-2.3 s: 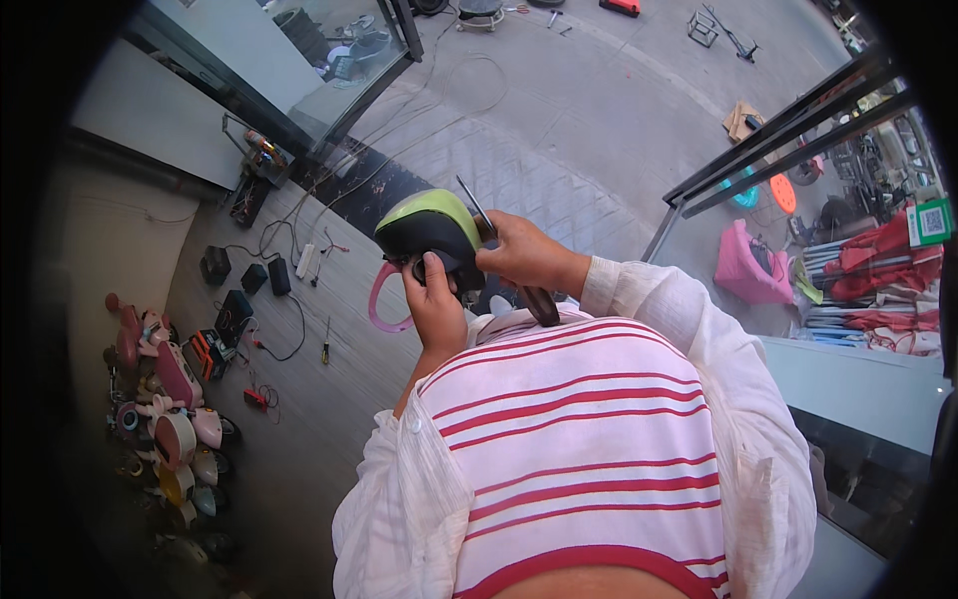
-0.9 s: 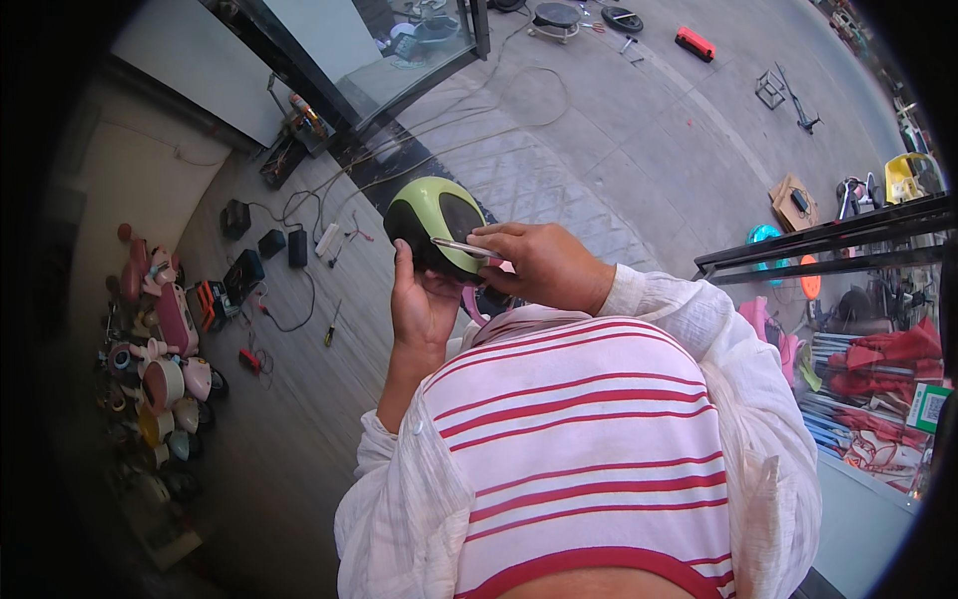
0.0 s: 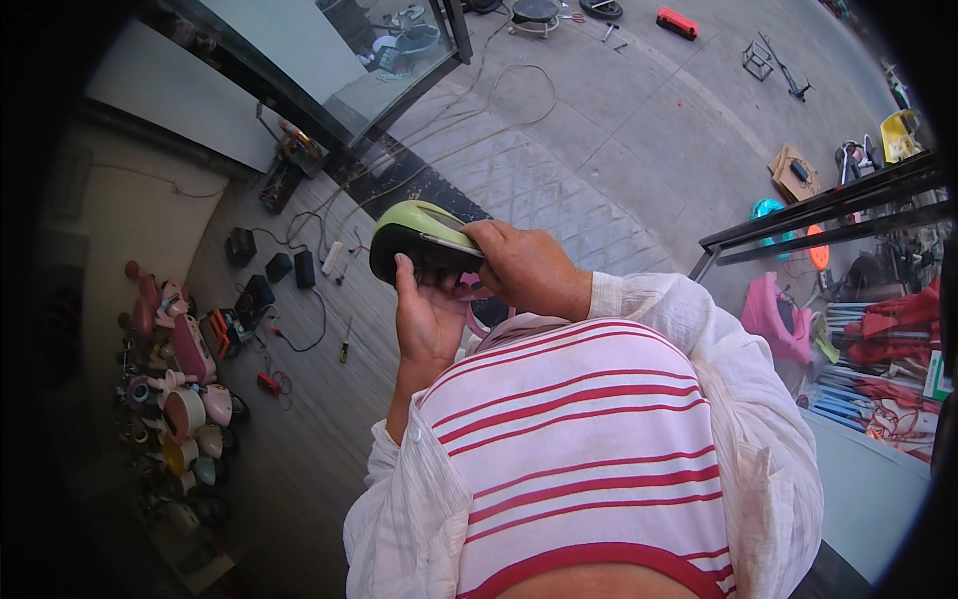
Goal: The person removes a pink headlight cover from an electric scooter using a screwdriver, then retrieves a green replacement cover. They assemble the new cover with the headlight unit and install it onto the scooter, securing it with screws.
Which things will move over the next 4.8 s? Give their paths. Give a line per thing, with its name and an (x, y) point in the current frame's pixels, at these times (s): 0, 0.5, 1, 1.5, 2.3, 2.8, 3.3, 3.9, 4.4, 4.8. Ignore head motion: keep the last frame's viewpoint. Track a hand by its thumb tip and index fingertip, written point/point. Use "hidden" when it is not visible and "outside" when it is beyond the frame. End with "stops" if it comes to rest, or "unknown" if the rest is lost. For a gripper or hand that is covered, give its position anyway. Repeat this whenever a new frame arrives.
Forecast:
green headlight cover: (427, 223) (420, 224) (454, 167) (478, 148) (493, 161) (535, 134) (642, 70) (622, 19) outside outside
black headlight housing: (419, 255) (416, 258) (433, 260) (385, 286) (406, 270) (435, 191) (537, 79) (554, 32) outside outside
pink headlight cover: (485, 310) (475, 312) (485, 281) (441, 284) (420, 325) (456, 257) (551, 147) (567, 86) (525, 10) outside
brown-handled screwdriver: (464, 247) (463, 253) (522, 214) (559, 214) (577, 224) (610, 177) (685, 92) (659, 29) outside outside
left hand: (397, 254)/(438, 238) (397, 261)/(439, 251) (380, 262)/(411, 236) (336, 294)/(360, 260) (377, 272)/(400, 261) (430, 195)/(440, 200) (544, 87)/(541, 96) (565, 58)/(563, 50) outside outside
right hand: (487, 269)/(469, 233) (483, 276)/(474, 243) (495, 206)/(493, 202) (548, 163)/(535, 178) (566, 171)/(551, 186) (592, 176)/(582, 177) (674, 96)/(664, 99) (637, 16)/(639, 31) outside outside

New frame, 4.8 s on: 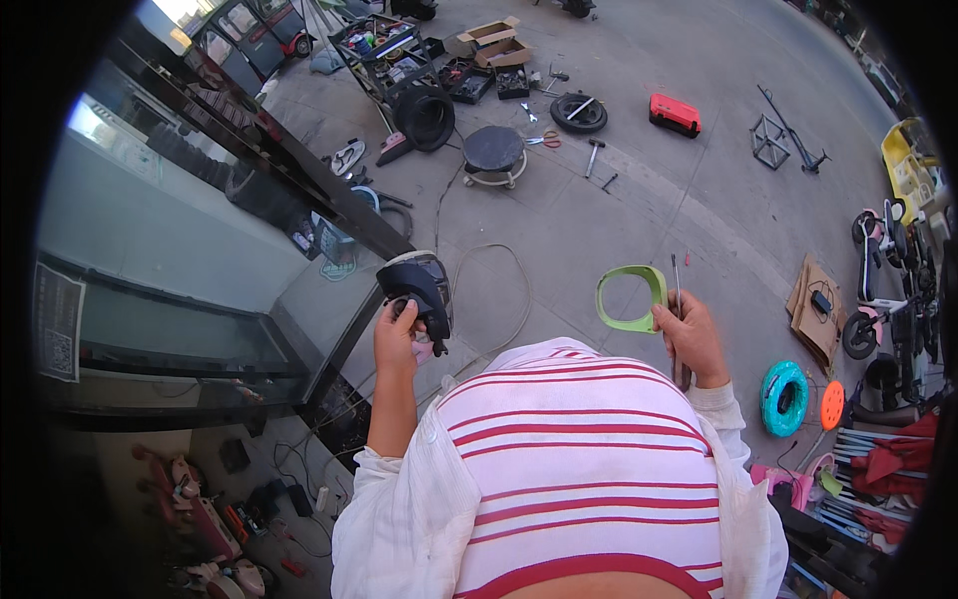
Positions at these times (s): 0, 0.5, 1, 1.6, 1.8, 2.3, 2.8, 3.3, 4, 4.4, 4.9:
green headlight cover: (635, 298) (577, 117) (554, 58) (500, 25) (473, 24) outside outside outside outside outside (554, 11)
black headlight housing: (418, 291) (437, 131) (430, 36) (400, 20) (397, 29) (388, 34) (390, 23) (390, 23) (390, 23) (390, 23) hidden
pink headlight cover: (422, 347) (376, 125) (389, 15) (375, 3) (372, 14) (361, 21) (378, 11) (378, 11) (378, 11) hidden hidden
brown-handled screwdriver: (680, 317) (613, 115) (576, 56) (512, 21) (492, 16) outside outside outside outside outside (521, 13)
left hand: (413, 299)/(415, 300) (433, 142)/(429, 137) (420, 43)/(418, 38) (390, 21)/(391, 22) (386, 29)/(386, 30) (380, 30)/(378, 30) outside outside outside outside (562, 7)/(575, 7)
right hand: (655, 304)/(659, 309) (600, 114)/(603, 122) (568, 53)/(570, 59) (503, 23)/(504, 28) (483, 18)/(483, 23) outside outside outside outside outside (513, 8)/(518, 12)

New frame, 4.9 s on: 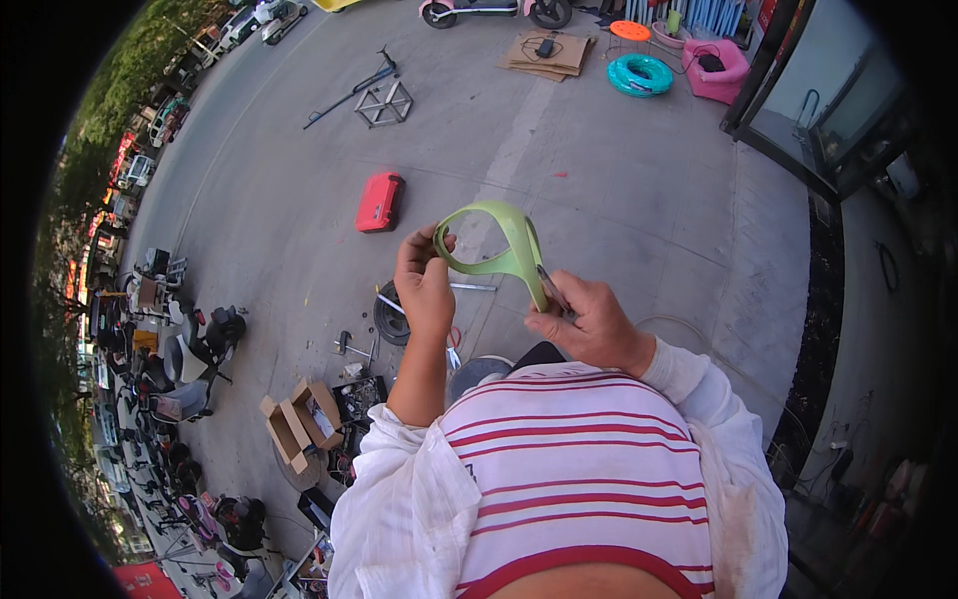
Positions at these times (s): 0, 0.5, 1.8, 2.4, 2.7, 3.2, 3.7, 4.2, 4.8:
green headlight cover: (497, 247) (504, 137) outside outside outside outside outside outside outside
brown-handled screwdriver: (557, 297) (564, 167) outside outside outside outside outside outside outside
left hand: (435, 252)/(435, 227) (472, 117)/(473, 119) outside outside outside outside outside outside outside
right hand: (532, 321)/(540, 309) (535, 186)/(521, 173) outside/(425, 1) outside outside outside outside outside outside

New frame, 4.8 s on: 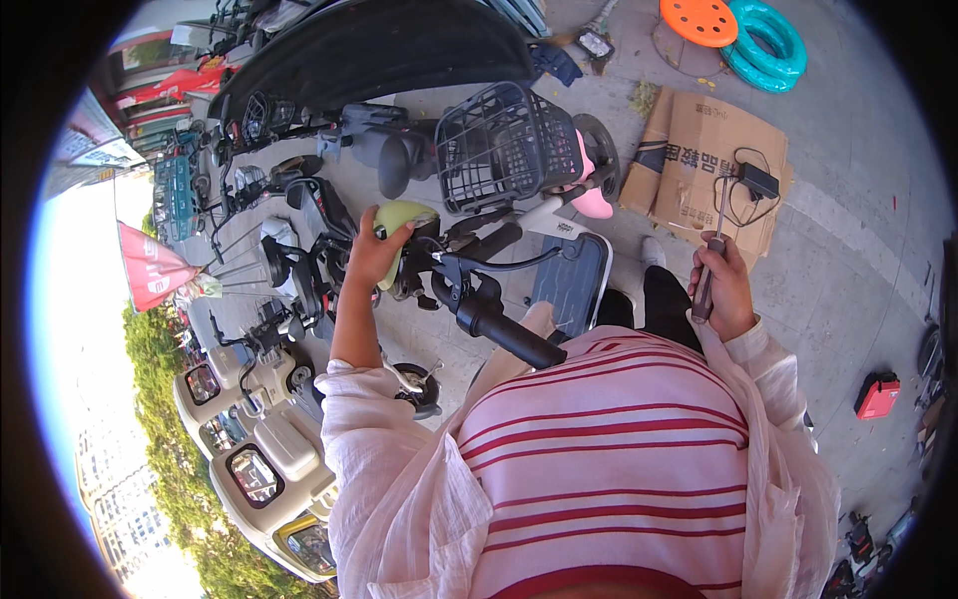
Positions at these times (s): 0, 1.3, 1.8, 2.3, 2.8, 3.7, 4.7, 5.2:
green headlight cover: (397, 229) (397, 235) (403, 238) (408, 245) (406, 234) (404, 229) (402, 235) (416, 234)
brown-handled screwdriver: (711, 262) (693, 257) (681, 260) (661, 262) (665, 255) (450, 201) (461, 176) (496, 298)
scooter headlight with display: (415, 244) (410, 247) (419, 250) (425, 250) (426, 247) (421, 243) (422, 255) (433, 257)
left hand: (410, 227)/(374, 206) (386, 205)/(394, 198) (409, 229)/(393, 200) (407, 219)/(401, 193) (421, 237)/(388, 200) (408, 239)/(390, 200) (411, 249)/(386, 209) (421, 248)/(400, 201)
right hand: (703, 250)/(704, 236) (684, 249)/(683, 237) (671, 250)/(671, 236) (650, 252)/(651, 238) (654, 247)/(654, 230) (441, 215)/(430, 211) (445, 197)/(449, 208) (523, 323)/(535, 317)

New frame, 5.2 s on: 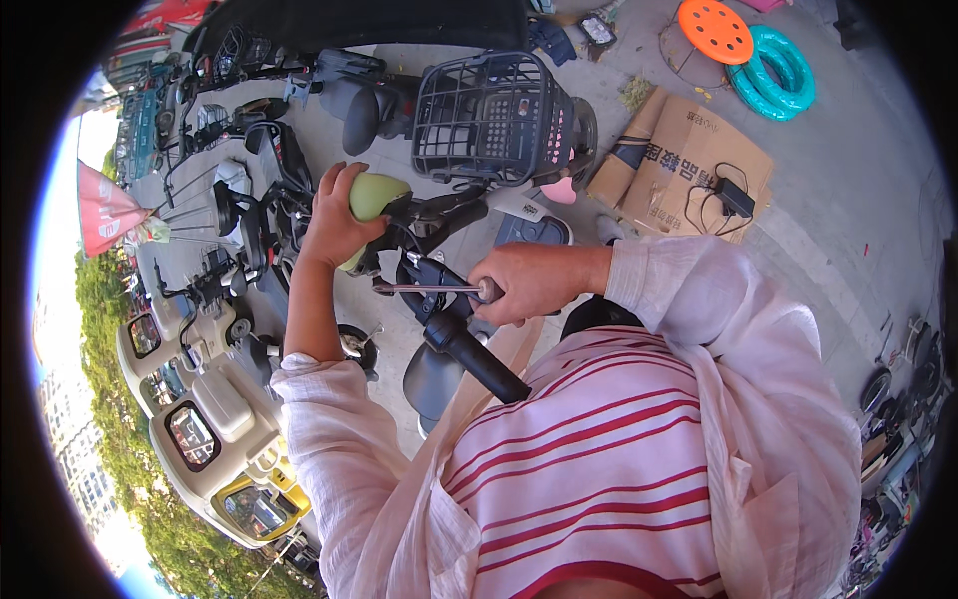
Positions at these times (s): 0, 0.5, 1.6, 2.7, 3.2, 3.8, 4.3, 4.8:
green headlight cover: (374, 202) (414, 226) (397, 235) (395, 243) (391, 239) (394, 234) stops
brown-handled screwdriver: (457, 289) (479, 377) (453, 201) (395, 223) (407, 221) (405, 210) (405, 211) (413, 183)
scooter headlight with display: (389, 228) (423, 219) (407, 228) (391, 255) (382, 247) (385, 241) (383, 243) (395, 225)
white and pink electric scooter: (486, 247) (505, 275) (478, 290) stops
left hand: (378, 219)/(362, 164) (425, 258)/(417, 208) (392, 219)/(358, 218) (358, 281)/(363, 269) (358, 276)/(365, 260) (362, 261)/(373, 250) (359, 263)/(372, 250) (344, 246)/(334, 231)
right hand: (483, 321)/(496, 313) (486, 395)/(501, 379) (421, 194)/(424, 209) (434, 253)/(362, 200) (436, 243)/(357, 195) (437, 243)/(365, 191) (437, 244)/(366, 193) (425, 228)/(403, 171)

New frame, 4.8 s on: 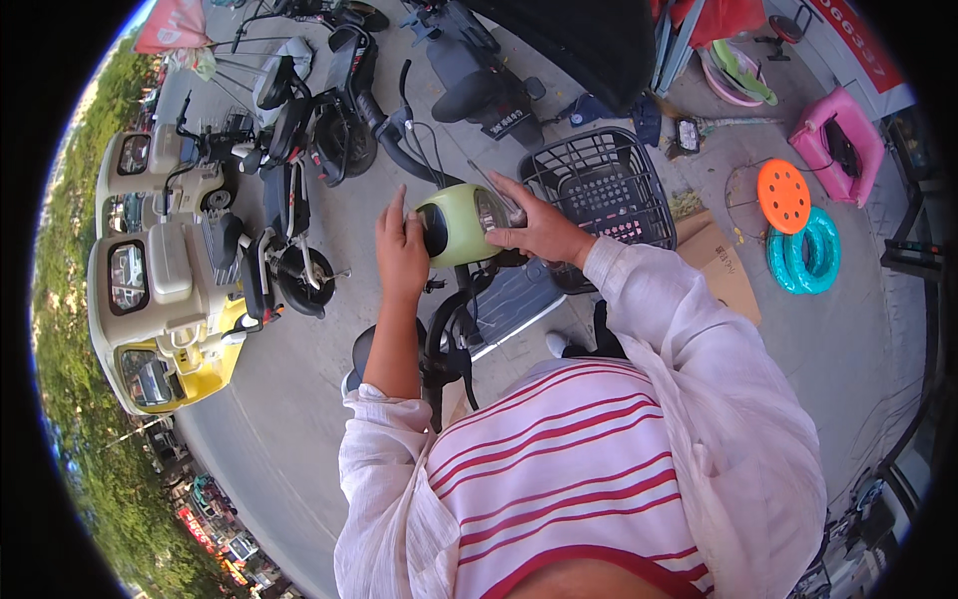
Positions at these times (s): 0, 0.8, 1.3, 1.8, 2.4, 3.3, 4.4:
green headlight cover: (461, 225) (472, 227) (446, 227) (443, 230) (424, 238) (457, 227) (439, 235)
brown-handled screwdriver: (501, 198) (510, 253) (510, 254) (511, 252) (510, 238) (489, 235) (500, 248)
scooter headlight with display: (464, 222) (481, 224) (450, 227) (450, 229) (427, 233) (452, 224) (439, 231)
left hand: (409, 211)/(404, 190) (477, 200)/(473, 182) (390, 192)/(402, 208) (387, 200)/(405, 211) (392, 217)/(416, 208) (447, 262)/(458, 189) (416, 190)/(430, 200)
right hand: (492, 243)/(495, 179) (499, 217)/(490, 237) (495, 215)/(487, 235) (499, 215)/(491, 236) (484, 226)/(476, 235) (465, 242)/(463, 249) (473, 227)/(467, 243)

